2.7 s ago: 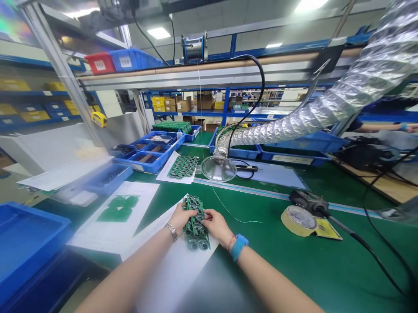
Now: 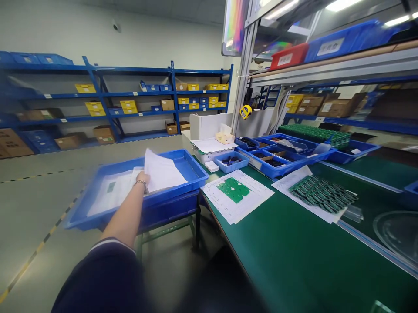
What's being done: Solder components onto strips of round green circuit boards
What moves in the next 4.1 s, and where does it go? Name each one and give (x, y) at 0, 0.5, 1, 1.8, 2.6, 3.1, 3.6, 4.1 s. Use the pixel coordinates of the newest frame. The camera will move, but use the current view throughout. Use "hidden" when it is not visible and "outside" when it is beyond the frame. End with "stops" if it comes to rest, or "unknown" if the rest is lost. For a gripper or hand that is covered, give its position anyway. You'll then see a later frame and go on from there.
strip of round green circuit boards with components: hidden hidden (294, 269) (159, 171) (160, 180) (164, 182) stops
printed paper forms: (236, 195) (236, 195) (236, 195) (236, 195) (236, 195) (238, 195) (271, 260) (285, 289)
flat bare green circuit board panel: (233, 190) (233, 190) (233, 190) (233, 190) (233, 190) (234, 190) (267, 244) (284, 273)

